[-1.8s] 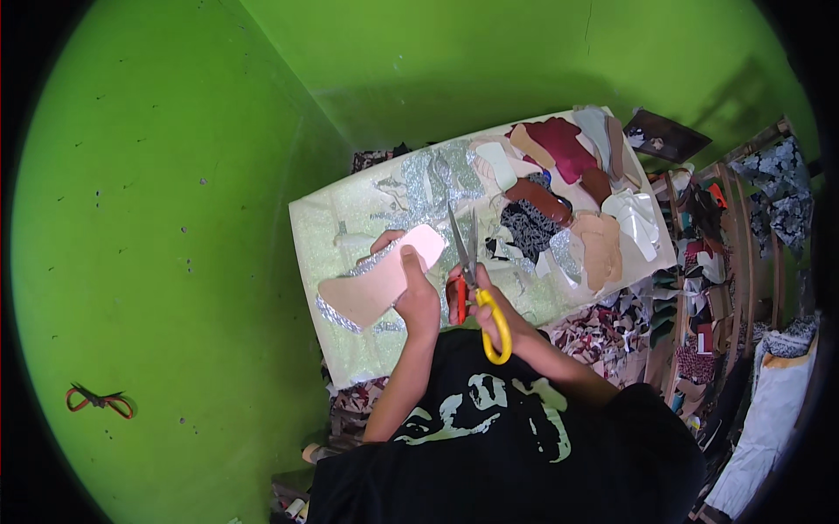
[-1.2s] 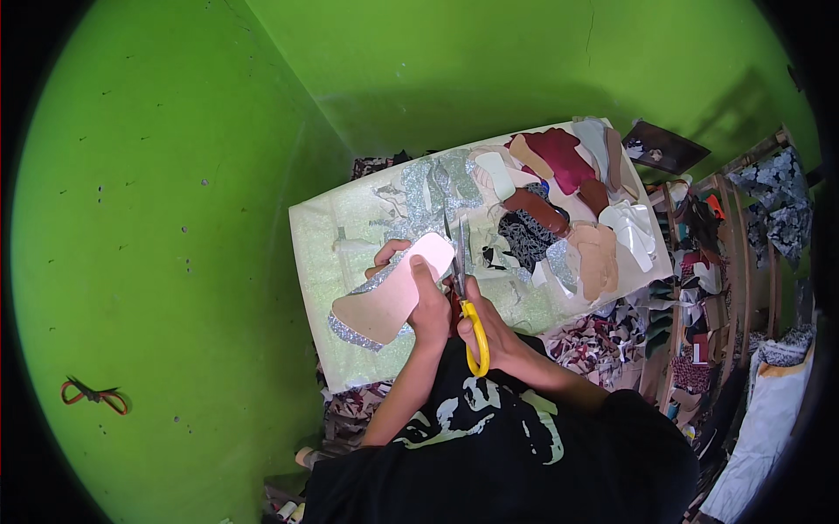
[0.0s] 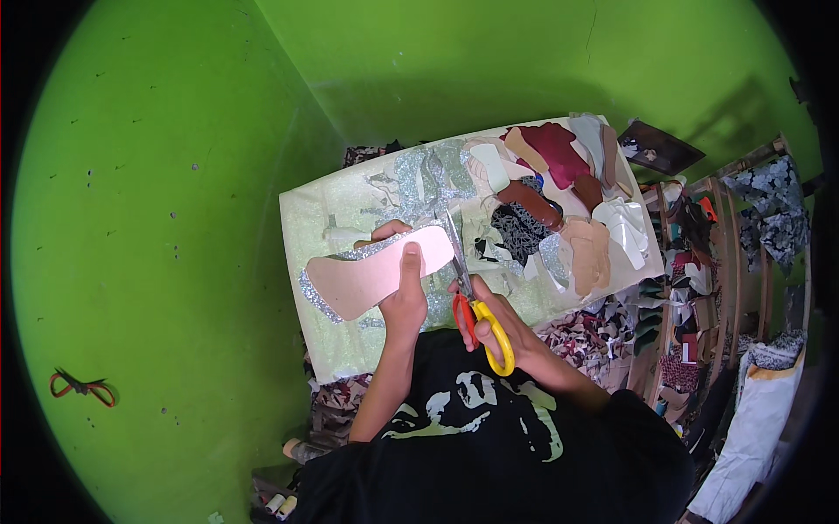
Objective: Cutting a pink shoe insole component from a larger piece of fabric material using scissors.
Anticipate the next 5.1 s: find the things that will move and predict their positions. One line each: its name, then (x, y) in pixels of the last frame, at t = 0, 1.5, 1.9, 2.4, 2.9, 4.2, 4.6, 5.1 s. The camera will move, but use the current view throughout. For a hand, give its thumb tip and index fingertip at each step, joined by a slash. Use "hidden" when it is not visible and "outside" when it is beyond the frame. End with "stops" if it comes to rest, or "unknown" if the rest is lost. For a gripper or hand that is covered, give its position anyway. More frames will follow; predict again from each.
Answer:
pink insole template with glitter fabric: (376, 274) (377, 277) (376, 277) (369, 250) (362, 245) (397, 238) (408, 246) (415, 251)
left hand: (410, 243)/(399, 236) (413, 252)/(407, 245) (414, 254)/(401, 240) (402, 247)/(385, 239) (398, 248)/(380, 238) (428, 262)/(414, 241) (437, 270)/(399, 219) (443, 276)/(407, 221)
right hand: (474, 323)/(453, 295) (477, 318)/(454, 293) (467, 319)/(458, 294) (463, 327)/(468, 304) (467, 326)/(462, 305) (476, 332)/(468, 306) stops

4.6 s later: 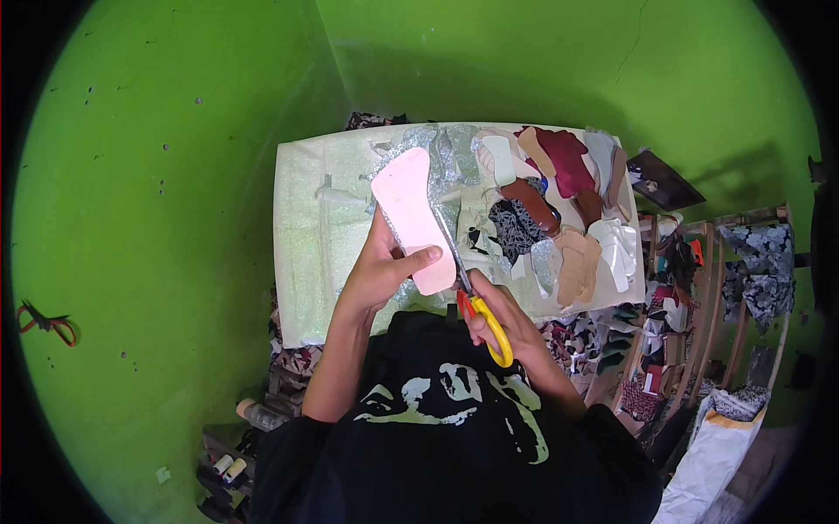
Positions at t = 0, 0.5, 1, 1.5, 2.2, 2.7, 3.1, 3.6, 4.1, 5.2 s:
pink insole template with glitter fabric: (414, 220) (420, 227) (439, 243) (446, 251) (431, 265) (444, 276) (449, 290) (441, 278) (426, 263) (428, 291)
scissors with yellow and orange handles: (465, 283) (466, 282) (474, 285) (470, 295) (462, 301) (463, 299) (458, 262) (499, 264) (487, 264) (474, 271)
left hand: (441, 251)/(409, 191) (446, 259)/(416, 194) (459, 273)/(441, 218) (459, 283)/(454, 238) (421, 219)/(426, 210) (436, 234)/(436, 218) (442, 244)/(444, 233) (424, 236)/(421, 226) (410, 226)/(411, 215) (441, 248)/(444, 243)
right hand: (466, 318)/(460, 295) (460, 318)/(463, 292) (455, 307)/(459, 278) (449, 290)/(458, 260) (447, 306)/(454, 273) (444, 322)/(454, 269) (447, 301)/(460, 264) (491, 309)/(469, 269) (457, 295)/(463, 277) (448, 313)/(471, 259)

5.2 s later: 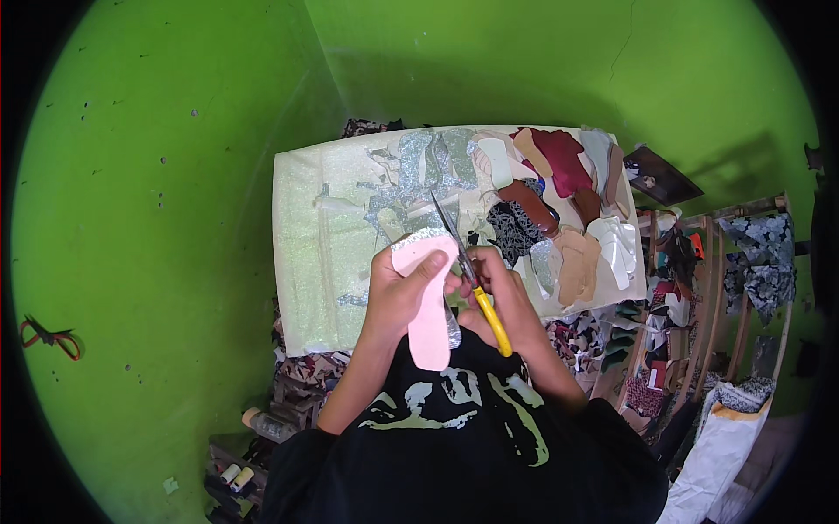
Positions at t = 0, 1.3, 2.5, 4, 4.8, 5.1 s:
pink insole template with glitter fabric: (427, 296) (402, 317) (406, 322) (413, 330) (410, 326) (407, 325)
scissors with yellow and orange handles: (472, 275) (487, 303) (494, 315) stops
left hand: (438, 253)/(442, 248) (443, 308)/(450, 296) (447, 320)/(454, 310) (459, 338)/(467, 324) (452, 327)/(456, 316) (447, 321)/(455, 311)
right hand: (448, 318)/(469, 263) (494, 374)/(505, 284) (501, 387)/(513, 307) (505, 390)/(504, 303) (506, 392)/(514, 312) (505, 393)/(501, 301)

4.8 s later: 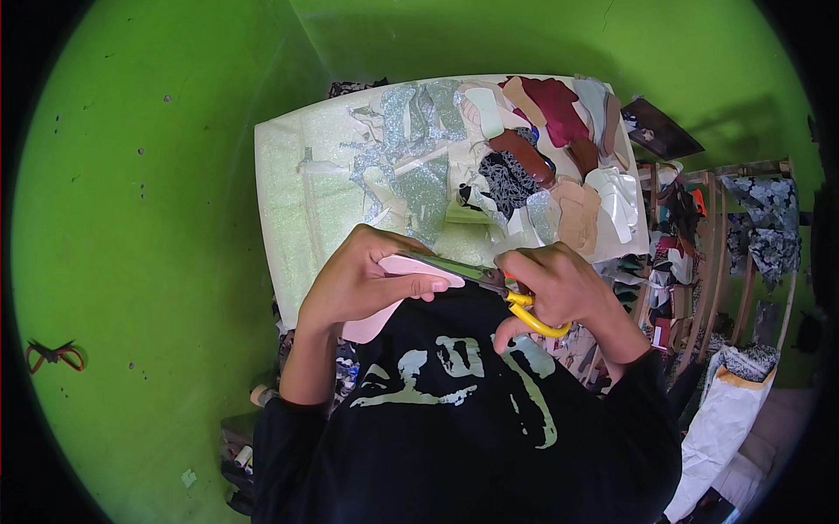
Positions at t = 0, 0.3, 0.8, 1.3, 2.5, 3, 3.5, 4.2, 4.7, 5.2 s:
pink insole template with glitter fabric: (393, 291) (391, 290) (391, 289) (401, 240) (421, 214) (425, 210) (427, 211) (443, 236) (356, 183) (335, 201)
scissors with yellow and orange handles: (490, 279) (487, 277) (489, 278) (451, 225) (525, 191) (530, 182) (528, 177) (498, 155) (449, 257) (425, 246)
left hand: (439, 289)/(444, 277) (434, 283)/(442, 271) (433, 287)/(441, 274) (418, 193)/(422, 194) (374, 189)/(366, 169) (372, 193)/(367, 172) (376, 201)/(369, 173) (453, 259)/(457, 233) (383, 193)/(359, 160) (355, 195)/(310, 189)
right hand: (504, 358)/(509, 269) (504, 360)/(494, 257) (500, 353)/(504, 268) (415, 282)/(434, 219) (479, 215)/(504, 185) (482, 204)/(508, 175) (482, 199)/(509, 170) (452, 185)/(477, 152) (435, 295)/(452, 259) (415, 273)/(435, 253)

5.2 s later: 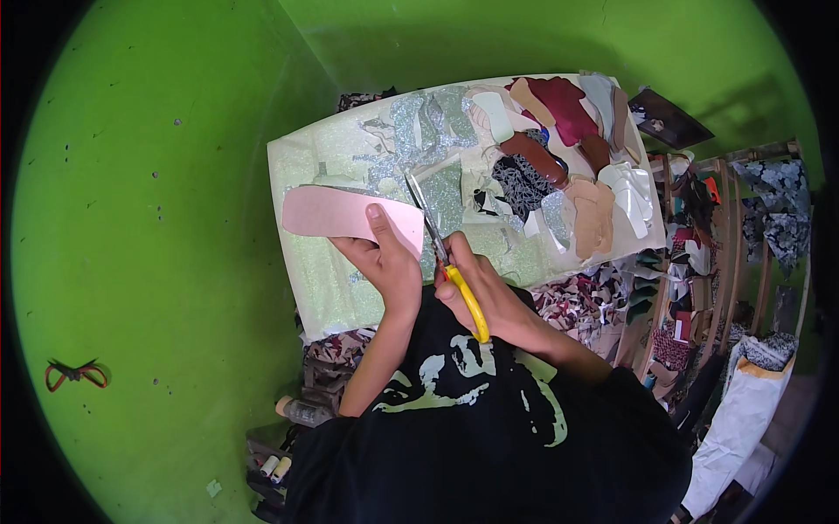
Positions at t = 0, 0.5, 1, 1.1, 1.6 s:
pink insole template with glitter fabric: (353, 216) (352, 219) (347, 211) (355, 209) (367, 206)
scissors with yellow and orange handles: (443, 255) (442, 255) (452, 258) (454, 262) (458, 267)
left hand: (372, 209)/(327, 205) (370, 211)/(327, 208) (367, 210)/(323, 198) (375, 209)/(327, 193) (391, 211)/(335, 184)
right hand: (434, 283)/(453, 262) (435, 281)/(451, 265) (438, 294)/(458, 270) (441, 298)/(462, 269) (450, 299)/(464, 276)

